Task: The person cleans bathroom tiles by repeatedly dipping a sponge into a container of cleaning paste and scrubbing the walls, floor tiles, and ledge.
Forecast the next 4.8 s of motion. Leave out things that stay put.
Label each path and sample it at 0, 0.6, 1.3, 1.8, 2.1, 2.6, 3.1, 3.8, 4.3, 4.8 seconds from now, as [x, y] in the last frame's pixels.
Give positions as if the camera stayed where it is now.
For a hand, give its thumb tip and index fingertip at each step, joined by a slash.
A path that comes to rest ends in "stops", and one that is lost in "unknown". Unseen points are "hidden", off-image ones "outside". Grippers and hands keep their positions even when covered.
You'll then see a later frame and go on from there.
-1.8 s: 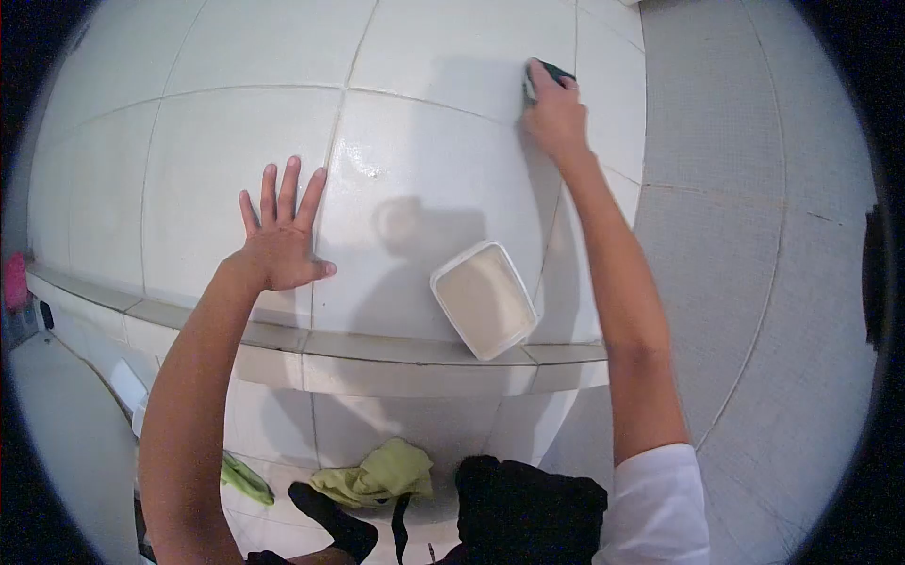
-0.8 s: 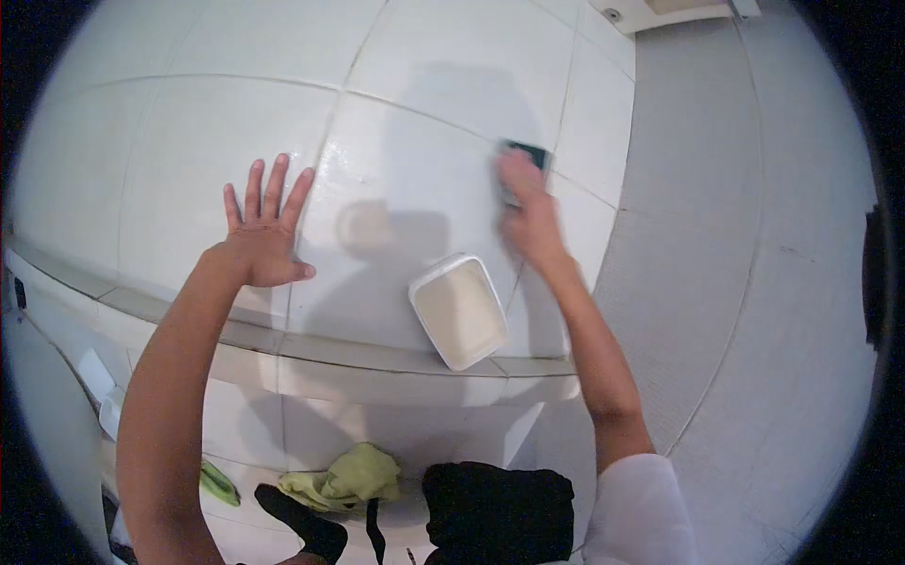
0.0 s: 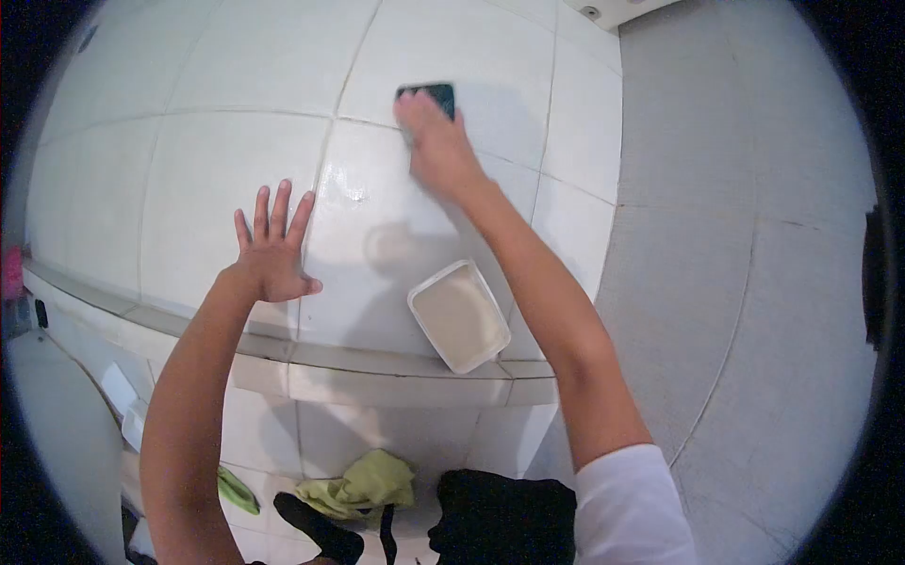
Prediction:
dark green scrub sponge: [427, 107] [540, 144] [410, 59] [580, 111] [285, 134] [332, 207] [266, 155] [245, 219] [192, 266] [303, 304]
left hand: [312, 295]/[304, 193] [315, 295]/[305, 194] [317, 291]/[304, 195] [318, 287]/[305, 191] [317, 291]/[304, 198] [311, 286]/[295, 197] [288, 176]/[274, 131] [243, 251]/[254, 213] [193, 293]/[205, 263] [289, 337]/[312, 334]
right hand: [445, 128]/[428, 98] [518, 172]/[510, 132] [401, 86]/[407, 57] [531, 107]/[548, 81] [299, 177]/[281, 147] [332, 239]/[333, 200] [500, 361]/[539, 321] [516, 363]/[528, 331] [519, 362]/[524, 336] [518, 363]/[519, 342]

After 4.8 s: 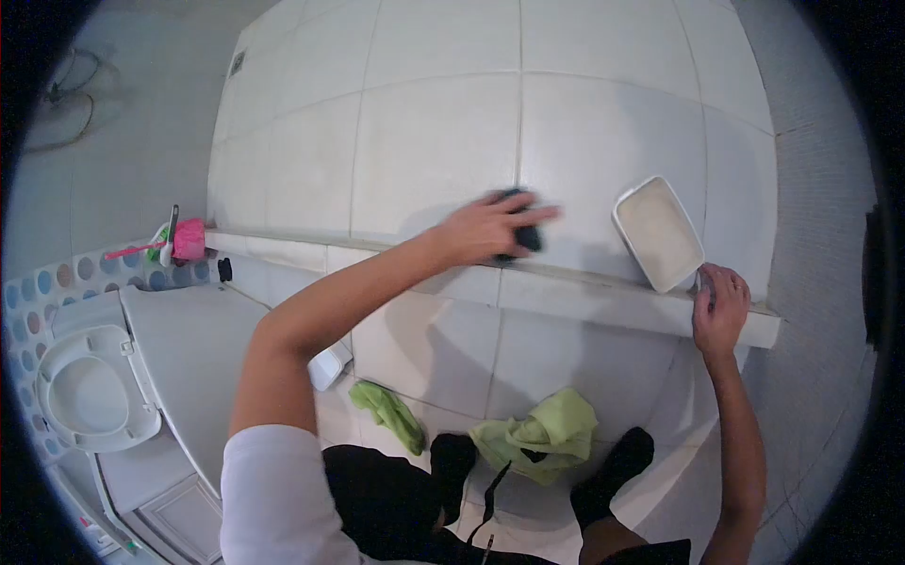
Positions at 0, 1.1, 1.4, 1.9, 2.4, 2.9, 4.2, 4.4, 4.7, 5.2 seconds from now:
dark green scrub sponge: [515, 223] [676, 251] [473, 173] [704, 235] [658, 140] [669, 118] [768, 265] [761, 289] [770, 206] [794, 242]
white plastic tub of cleaning paste: [659, 234] [763, 323] [692, 431] [699, 384] stops
left hand: [500, 253]/[522, 252] [653, 274]/[671, 268] [480, 202]/[501, 180] [695, 245]/[712, 232] [658, 168]/[672, 147] [673, 149]/[680, 118] [760, 278]/[766, 274] [755, 285]/[757, 286] [759, 235]/[769, 218] [790, 257]/[779, 257]
right hand: [708, 292]/[708, 269] [787, 364]/[784, 367] [720, 456]/[715, 459] [726, 399]/[732, 390] [746, 319]/[755, 299] [752, 322]/[761, 298] [759, 422]/[755, 414] [754, 419]/[750, 411] [739, 434]/[737, 424] [724, 434]/[721, 423]

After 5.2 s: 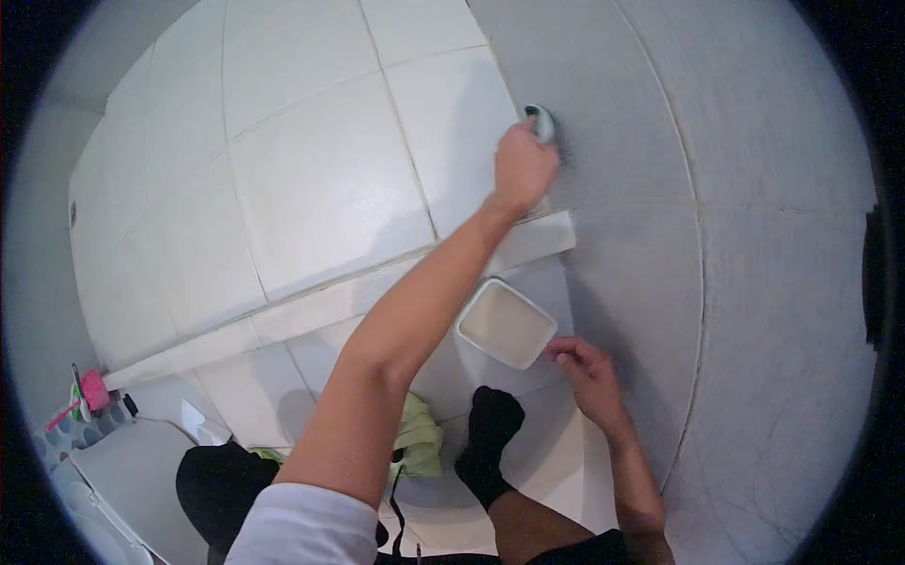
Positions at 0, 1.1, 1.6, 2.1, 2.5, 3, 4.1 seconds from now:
dark green scrub sponge: [539, 126] [497, 188] [478, 203] [322, 113] [523, 185] [475, 125] [523, 336]
left hand: [539, 143]/[530, 151] [466, 213]/[502, 211] [458, 221]/[491, 219] [329, 133]/[339, 102] [509, 210]/[540, 188] [473, 141]/[476, 130] [370, 265]/[367, 238]
right hand: [561, 359]/[551, 350] [561, 361]/[557, 348] [557, 354]/[550, 340] [567, 350]/[560, 337] [564, 351]/[556, 336] [561, 344]/[555, 324] [527, 351]/[531, 320]

